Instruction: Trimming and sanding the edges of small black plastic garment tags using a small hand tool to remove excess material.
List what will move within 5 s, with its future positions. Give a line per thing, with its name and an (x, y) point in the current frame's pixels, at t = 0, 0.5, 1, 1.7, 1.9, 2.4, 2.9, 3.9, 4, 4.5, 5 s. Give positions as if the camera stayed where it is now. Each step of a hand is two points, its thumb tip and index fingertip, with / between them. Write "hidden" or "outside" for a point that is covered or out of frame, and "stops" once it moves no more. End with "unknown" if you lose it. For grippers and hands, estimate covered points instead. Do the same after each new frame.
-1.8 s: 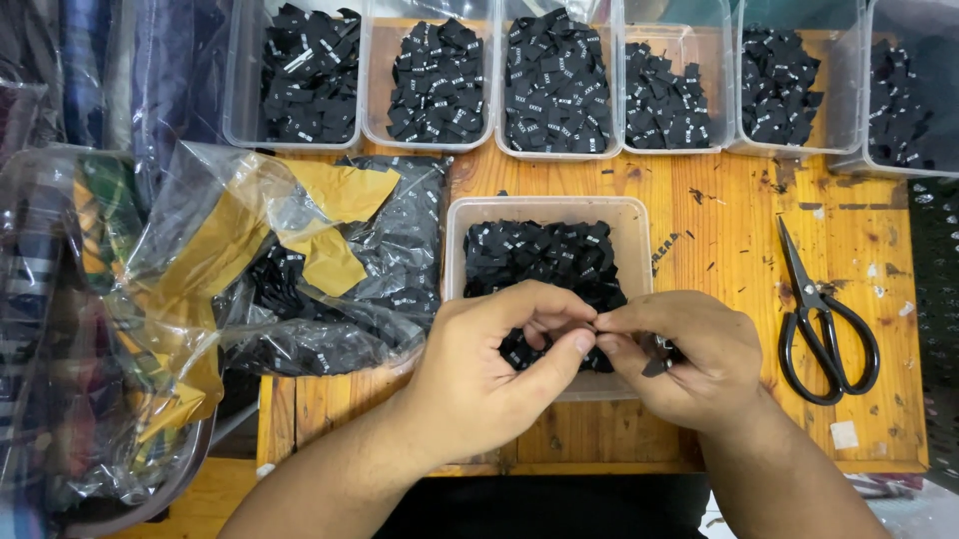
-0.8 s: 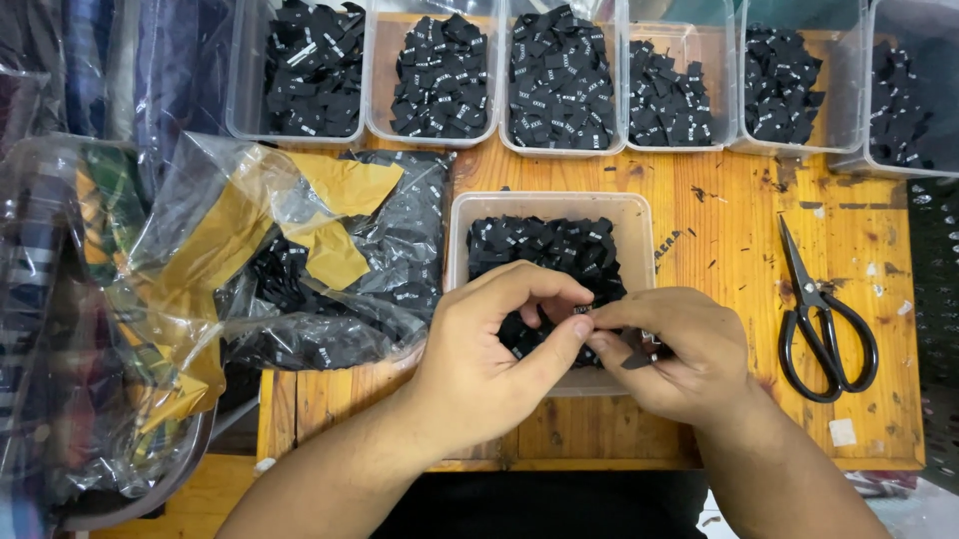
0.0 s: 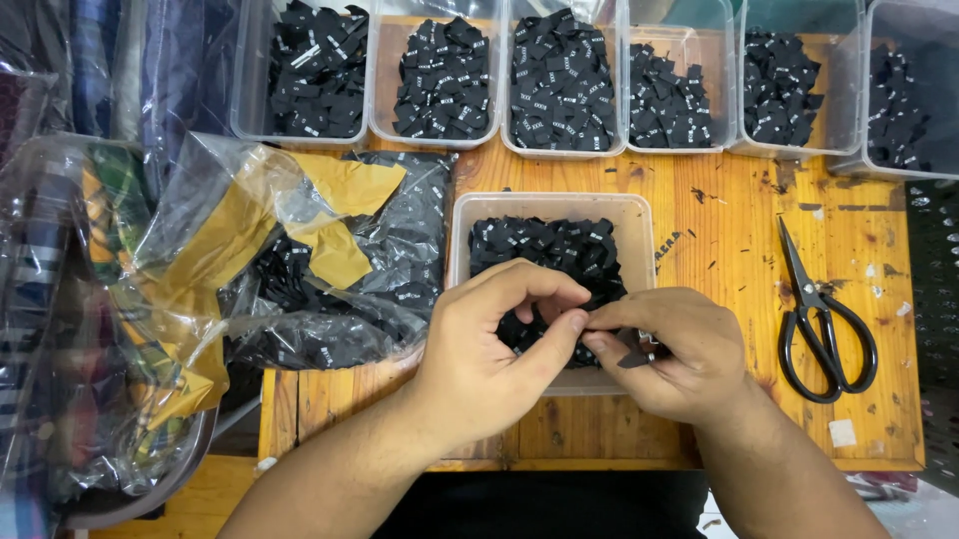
small black thread snips: (644, 349) (642, 347) (643, 347) (650, 345) (652, 344) (650, 343) (653, 332) (633, 313) (633, 313) (631, 317) (650, 318)
small black garment tag: (583, 311) (583, 311) (582, 312) (502, 261) (357, 201) hidden hidden hidden hidden hidden hidden
left hand: (575, 316)/(585, 301) (574, 313)/(585, 301) (573, 310)/(583, 302) (489, 264)/(501, 261) (344, 197)/(338, 186) (330, 207)/(335, 180) (391, 212)/(408, 199) (547, 340)/(551, 329) (534, 330)/(550, 319) (542, 322)/(565, 302) (545, 307)/(562, 284)
right hand: (586, 336)/(589, 323) (586, 336)/(587, 320) (587, 334)/(587, 322) (593, 330)/(597, 317) (594, 333)/(595, 316) (595, 330)/(593, 316) (603, 324)/(602, 304) (590, 309)/(590, 293) (588, 310)/(588, 295) (587, 304)/(577, 290) (601, 301)/(596, 289)

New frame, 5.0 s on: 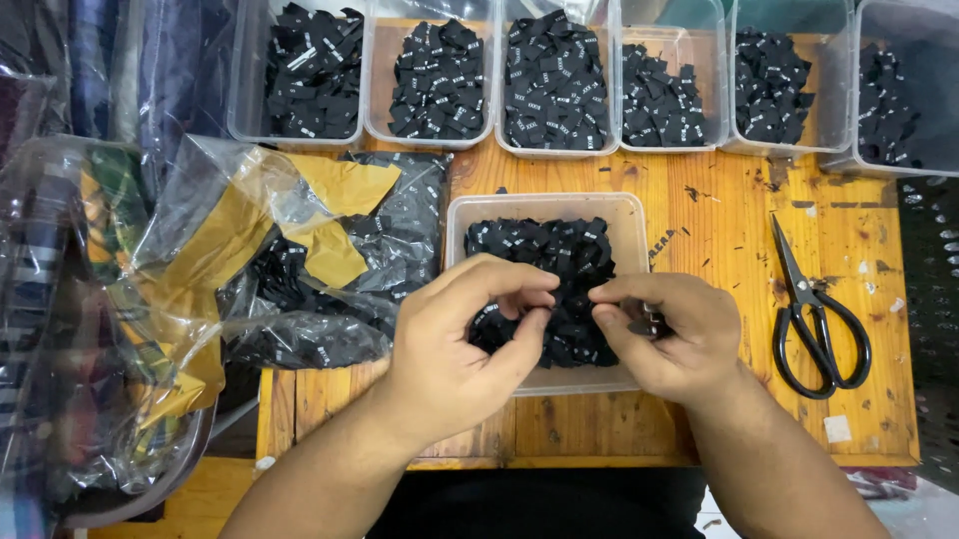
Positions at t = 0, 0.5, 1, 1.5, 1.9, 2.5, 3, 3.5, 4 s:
small black thread snips: (649, 317) (642, 332) (641, 336) (645, 334) (643, 330) (634, 327) stops
small black garment tag: (571, 299) (578, 319) stops
left hand: (544, 306)/(561, 283) (565, 318)/(576, 304) (562, 315)/(579, 307) (574, 324)/(586, 309) (573, 326)/(584, 311) stops
right hand: (600, 300)/(595, 288) (586, 318)/(581, 301) (581, 323)/(576, 311) (592, 320)/(591, 313) (592, 317)/(590, 310) stops

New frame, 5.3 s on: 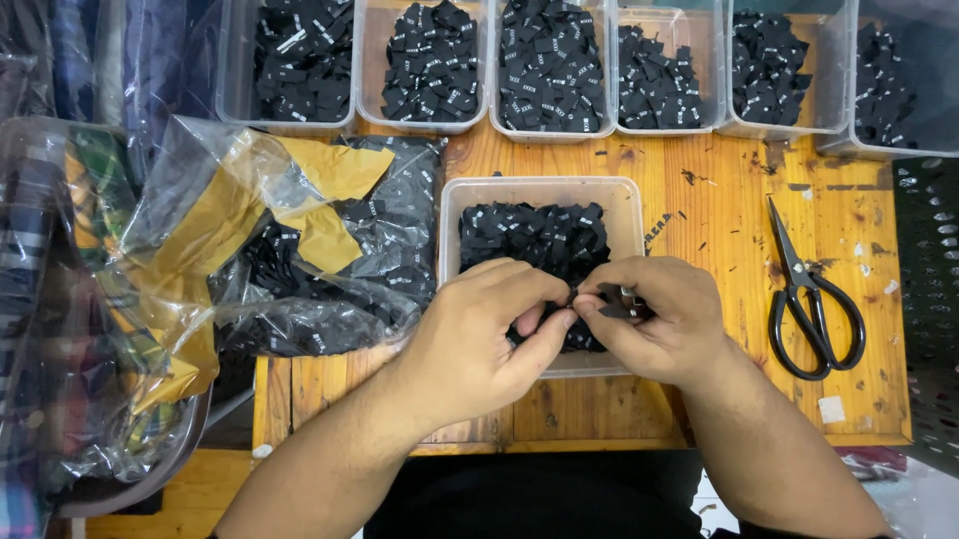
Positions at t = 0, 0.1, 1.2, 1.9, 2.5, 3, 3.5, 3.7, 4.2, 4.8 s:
small black garment tag: (572, 298) (573, 298) (572, 300) (571, 301) (570, 301) (572, 300) (564, 293) (562, 289) (562, 293) (539, 274)
left hand: (566, 311)/(574, 309) (569, 312)/(575, 307) (570, 313)/(574, 312) (569, 313)/(570, 312) (569, 313)/(570, 312) (568, 313)/(569, 312) (550, 300)/(543, 308) (547, 296)/(541, 306) (551, 302)/(541, 298) (534, 289)/(538, 264)
right hand: (579, 292)/(579, 290) (578, 294)/(577, 292) (578, 291)/(578, 292) (579, 293)/(578, 293) (579, 292)/(578, 293) (580, 291)/(578, 291) (582, 293)/(579, 289) (578, 290)/(579, 287) (588, 290)/(584, 283) (644, 296)/(598, 258)

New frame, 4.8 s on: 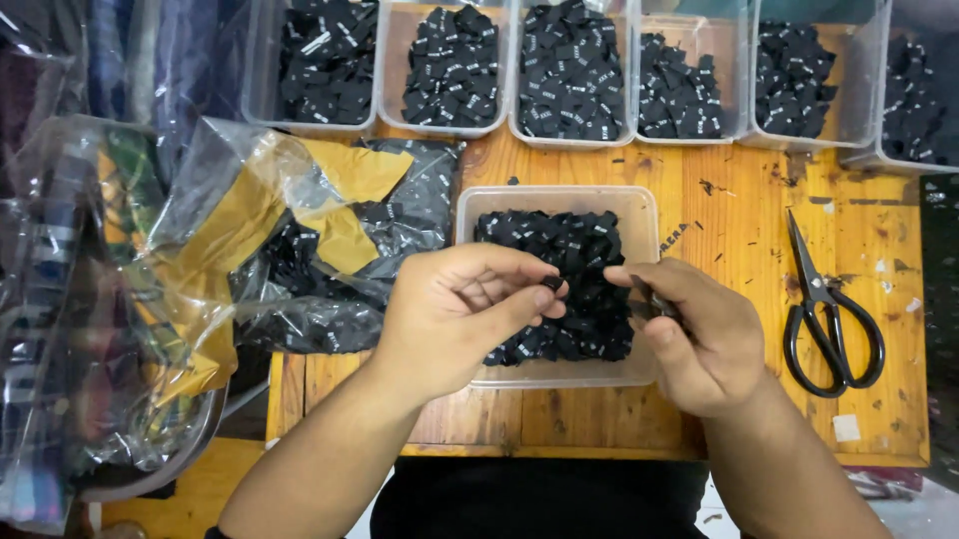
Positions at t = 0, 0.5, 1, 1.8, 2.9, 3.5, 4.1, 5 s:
small black thread snips: (656, 304) (647, 303) (621, 321) (623, 322) (618, 324) (686, 260) (634, 306) (623, 304)
small black garment tag: (553, 284) (557, 291) (564, 303) (573, 309) (569, 311) (561, 301) (566, 292) (572, 303)
left hand: (548, 300)/(552, 275) (550, 308)/(549, 277) (557, 310)/(560, 292) (571, 317)/(571, 304) (567, 316)/(568, 306) (544, 299)/(565, 289) (552, 302)/(549, 259) (560, 304)/(550, 242)
right hand: (658, 311)/(613, 269) (638, 311)/(616, 263) (605, 342)/(589, 298) (610, 343)/(590, 295) (607, 341)/(584, 301) (690, 278)/(671, 231) (579, 321)/(576, 287) (580, 318)/(573, 295)

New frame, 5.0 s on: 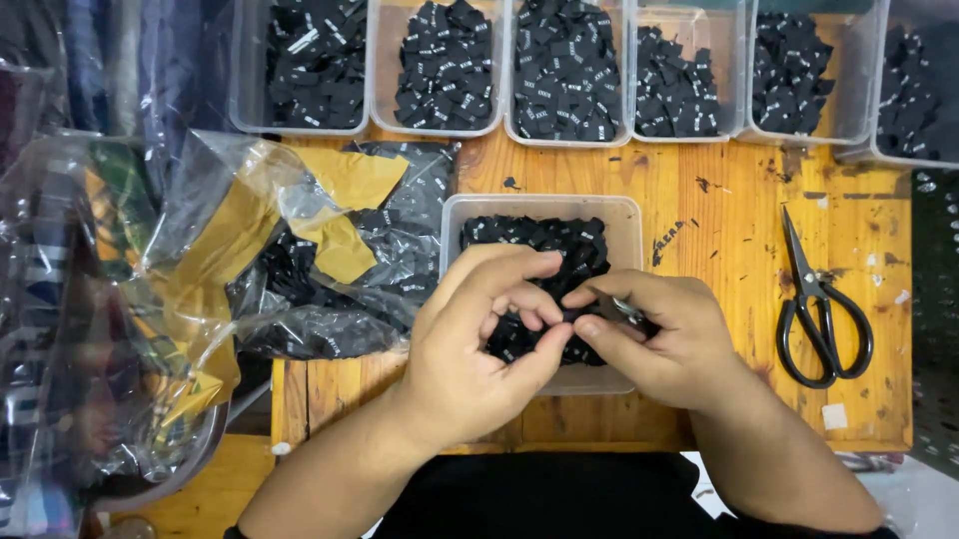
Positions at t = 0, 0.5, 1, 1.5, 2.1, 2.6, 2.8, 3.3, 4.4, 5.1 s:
small black thread snips: (623, 311) (638, 323) (600, 323) stops
small black garment tag: (574, 314) (579, 308) (550, 299) (549, 307) stops
left hand: (563, 319)/(554, 261) (561, 315)/(573, 292) (547, 309)/(556, 300) (551, 313)/(556, 305) (551, 311)/(556, 307) (553, 315)/(561, 310) (552, 315)/(559, 310) (553, 315)/(557, 313) (550, 314)/(555, 316) (554, 317)/(556, 322)
right hand: (581, 326)/(574, 302) (590, 332)/(589, 290) (591, 346)/(569, 311) (586, 341)/(569, 313) (584, 342)/(569, 315) (584, 342)/(570, 315) (584, 342)/(568, 317) (587, 341)/(568, 322) (590, 335)/(572, 317) (582, 339)/(569, 318)

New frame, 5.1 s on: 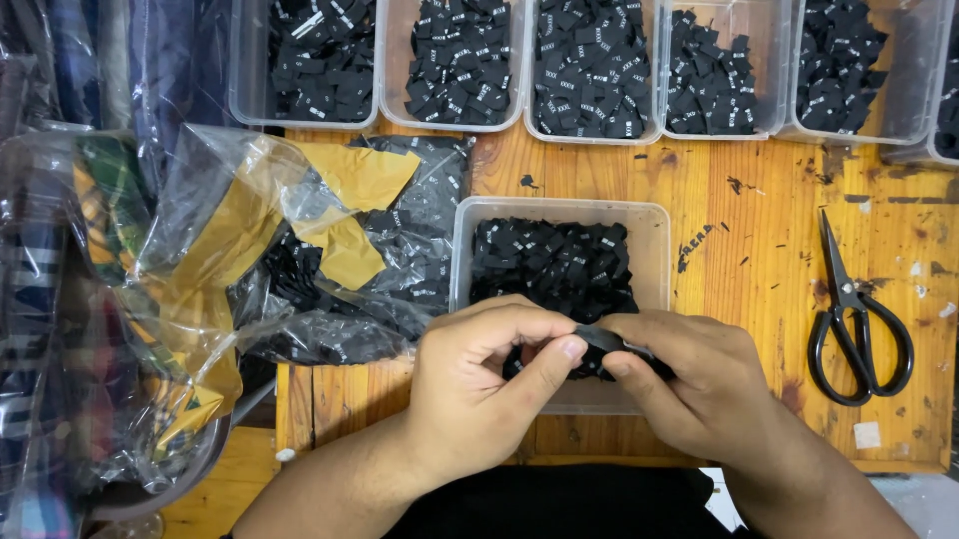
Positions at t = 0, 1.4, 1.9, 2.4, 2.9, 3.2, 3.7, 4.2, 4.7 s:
small black thread snips: (626, 346) (632, 339) (657, 347) (797, 221) (847, 181) (846, 161) (672, 131) (553, 81) (538, 82)
small black garment tag: (578, 332) (583, 330) (606, 348) (723, 219) (779, 172) (780, 152) (641, 127) (503, 102) (491, 105)
black garment tag piece: hidden hidden hidden (582, 350) (542, 314) (504, 303) (384, 267) (349, 279) (351, 272)
left hand: (579, 340)/(581, 344) (575, 337)/(589, 322) (589, 359)/(597, 291) (584, 352)/(592, 324) (537, 312)/(538, 300) (500, 300)/(498, 290) (345, 314)/(349, 268) (294, 320)/(332, 267) (309, 315)/(345, 267)
right hand: (607, 360)/(592, 334) (626, 357)/(600, 323) (612, 362)/(609, 324) (757, 226)/(752, 236) (800, 181)/(801, 208) (798, 157)/(808, 187) (626, 138)/(649, 175) (520, 91)/(520, 95) (505, 93)/(503, 98)

